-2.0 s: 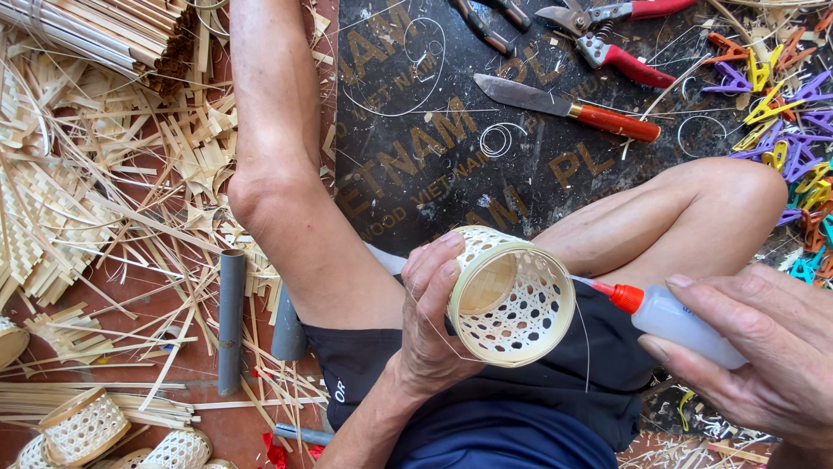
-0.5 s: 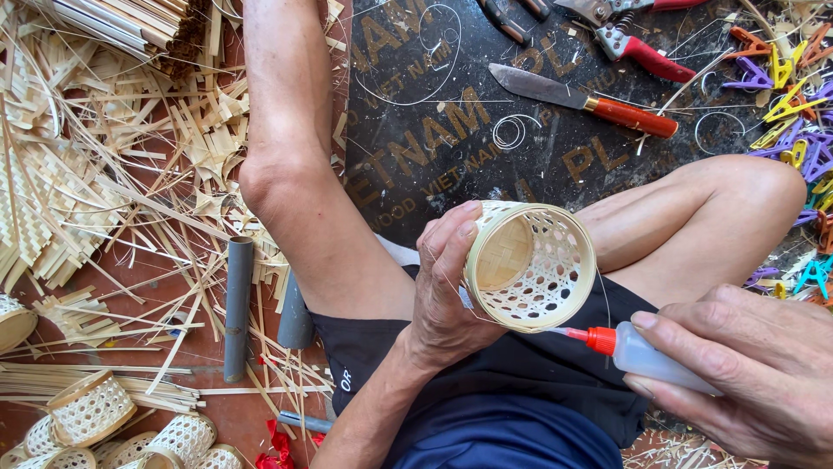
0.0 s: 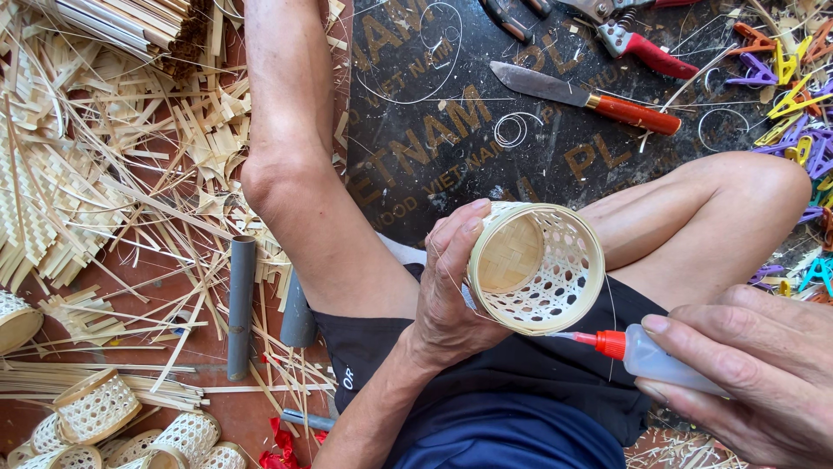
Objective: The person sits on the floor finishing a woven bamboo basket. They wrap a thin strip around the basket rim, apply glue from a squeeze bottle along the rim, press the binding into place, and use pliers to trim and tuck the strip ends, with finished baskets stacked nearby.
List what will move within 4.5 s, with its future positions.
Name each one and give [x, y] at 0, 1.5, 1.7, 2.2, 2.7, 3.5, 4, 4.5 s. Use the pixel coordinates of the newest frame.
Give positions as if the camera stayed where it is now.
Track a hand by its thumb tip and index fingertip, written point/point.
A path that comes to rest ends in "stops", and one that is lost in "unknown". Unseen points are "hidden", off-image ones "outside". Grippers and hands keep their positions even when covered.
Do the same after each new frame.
small woven bamboo basket: [531, 266] [534, 261] [546, 276] [566, 299] [571, 303] [518, 284] [505, 289] [444, 279]
glue squeeze bottle with red cap: [664, 358] [672, 361] [677, 346] [658, 320] [660, 324] [730, 309] [718, 302] [641, 317]
left hand: [549, 298]/[478, 220] [555, 306]/[482, 225] [556, 317]/[499, 235] [568, 335]/[525, 250] [568, 340]/[530, 253] [530, 303]/[457, 243] [532, 327]/[444, 220] [482, 324]/[413, 212]
right hand: [646, 383]/[645, 315] [642, 380]/[656, 305] [644, 366]/[668, 293] [626, 325]/[658, 265] [628, 328]/[657, 270] [732, 345]/[734, 275] [710, 342]/[721, 274] [626, 323]/[661, 280]

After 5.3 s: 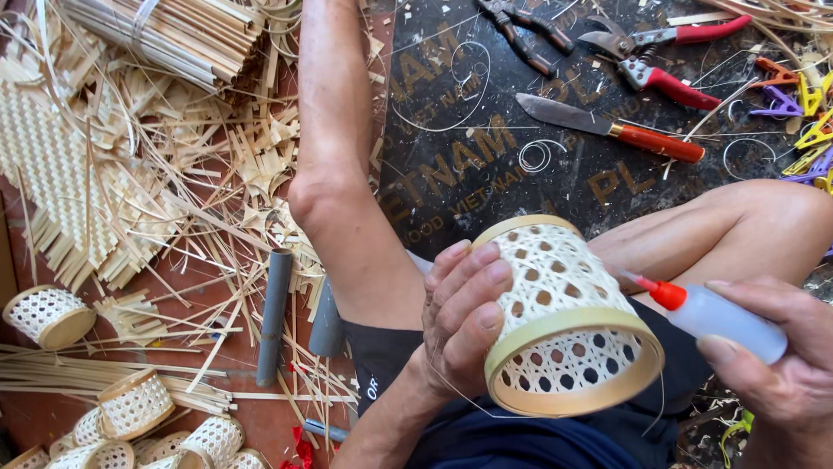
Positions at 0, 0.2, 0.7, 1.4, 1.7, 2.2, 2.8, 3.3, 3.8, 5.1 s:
small woven bamboo basket: [560, 317] [550, 317] [535, 313] [529, 196] [545, 199] [545, 198] [547, 342] [552, 354] [523, 311] [470, 228]
glue squeeze bottle with red cap: [720, 323] [700, 342] [756, 344] [625, 298] [616, 291] [626, 299] [679, 308] [656, 319] [692, 287] [644, 284]
left hand: [527, 330]/[488, 308] [517, 331]/[481, 312] [540, 340]/[462, 286] [563, 249]/[491, 151] [575, 253]/[501, 151] [569, 273]/[501, 149] [520, 362]/[541, 370] [524, 374]/[553, 381] [523, 334]/[487, 278] [419, 266]/[473, 207]
right hand: [704, 338]/[720, 294] [691, 355]/[707, 306] [754, 378]/[759, 333] [619, 309]/[626, 265] [612, 302]/[613, 260] [629, 315]/[628, 272] [677, 328]/[668, 274] [647, 334]/[643, 279] [676, 304]/[683, 250] [626, 300]/[628, 245]

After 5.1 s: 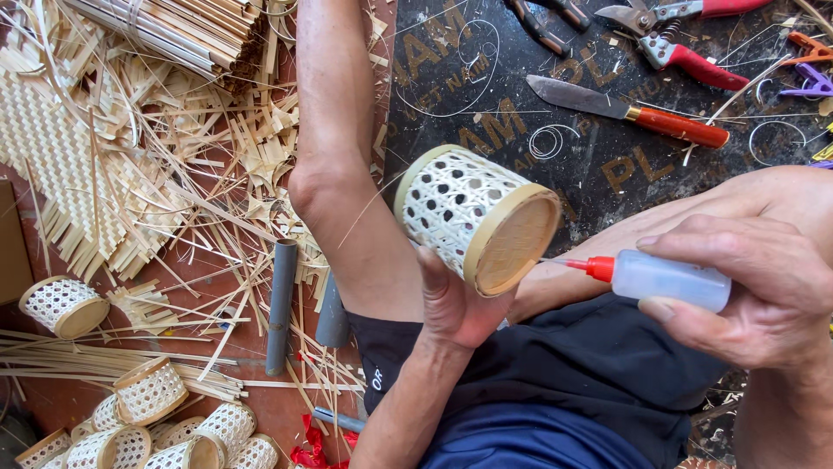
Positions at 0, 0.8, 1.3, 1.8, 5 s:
small woven bamboo basket: [476, 219] [470, 214] [499, 229] [516, 230] [254, 423]
glue squeeze bottle with red cap: [664, 280] [661, 270] [627, 251] [602, 251] hidden
left hand: [423, 260]/[480, 197] [421, 257]/[480, 196] [439, 249]/[511, 205] [450, 242]/[541, 203] [287, 398]/[241, 415]
right hand: [643, 297]/[646, 238] [642, 273]/[667, 233] [611, 247]/[649, 218] [587, 261]/[622, 217] [518, 101]/[518, 88]

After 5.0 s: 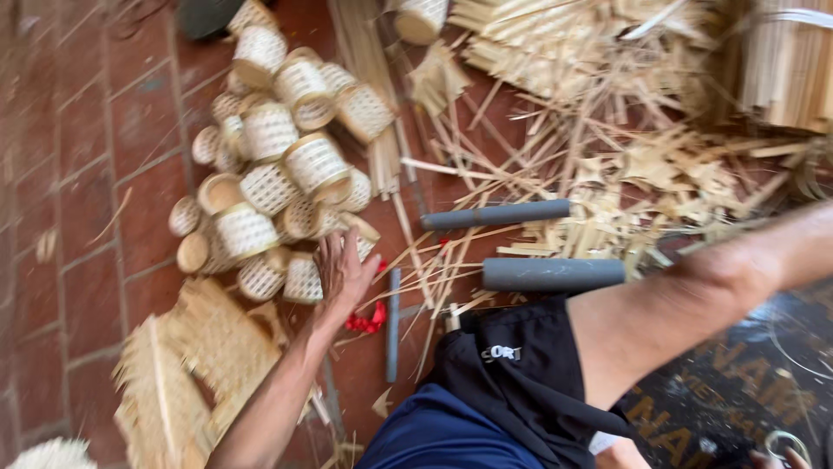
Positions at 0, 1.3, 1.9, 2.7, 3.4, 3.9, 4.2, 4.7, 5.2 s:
left hand: [377, 259]/[355, 225] outside outside/[828, 245] outside outside [682, 296]/[691, 292] [666, 327]/[675, 319] [802, 376]/[795, 367] outside
right hand: [771, 431]/[781, 426] outside/[759, 468] outside/[755, 467] [696, 452]/[705, 446] [718, 462]/[729, 453] outside outside outside outside

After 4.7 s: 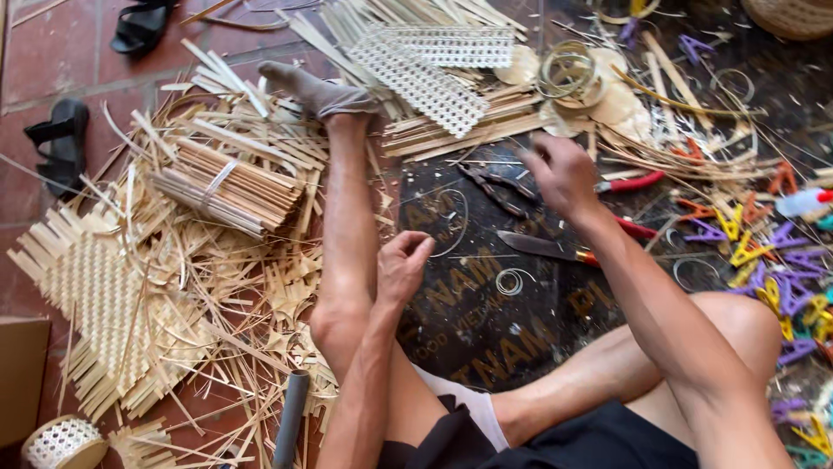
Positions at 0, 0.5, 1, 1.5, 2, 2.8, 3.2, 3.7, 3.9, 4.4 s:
woven bamboo lattice strip: [416, 82] [397, 98] [358, 316] [358, 361] [378, 354] [381, 349] [379, 380] [395, 381] [388, 377] [374, 353]
left hand: [432, 238]/[431, 235] [391, 209]/[394, 197] [313, 259]/[322, 245] [314, 308]/[313, 296] [344, 355]/[342, 341] [373, 406]/[358, 374] [362, 427]/[365, 414] [389, 426]/[386, 410] [394, 423]/[388, 402] [367, 387]/[367, 379]
right hand: [513, 146]/[526, 138] [446, 127]/[451, 120] [423, 451]/[391, 437] [409, 433]/[388, 430] [386, 343]/[380, 337] [400, 350]/[392, 335] [426, 378]/[409, 380] [439, 393]/[421, 385] [428, 395]/[409, 381] [400, 363]/[394, 338]

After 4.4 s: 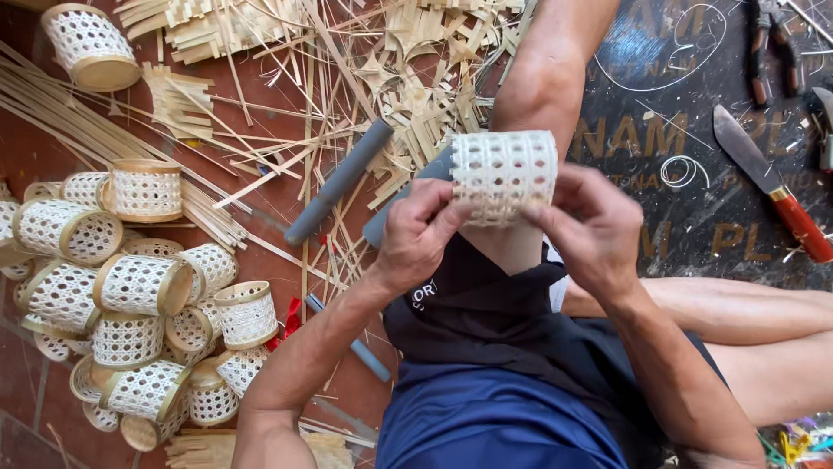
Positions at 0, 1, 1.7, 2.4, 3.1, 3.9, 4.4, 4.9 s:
woven bamboo lattice strip: [504, 177] [473, 134] [489, 176] [468, 179] [497, 149] [487, 156] [512, 153] [547, 208]
thin bamboo ring: hidden hidden hidden outside [520, 142] [489, 150] [505, 162] [552, 185]
left hand: [469, 206]/[469, 198] [477, 151]/[493, 128] [488, 233]/[476, 126] [478, 225]/[443, 129] [510, 202]/[459, 112] [506, 202]/[446, 119] [519, 199]/[487, 111] [530, 185]/[542, 142]
right hand: [531, 206]/[540, 175] [491, 189]/[492, 107] [483, 176]/[484, 187] outside [563, 117]/[562, 98] [548, 131]/[552, 113] [511, 195]/[519, 179] [586, 191]/[576, 174]

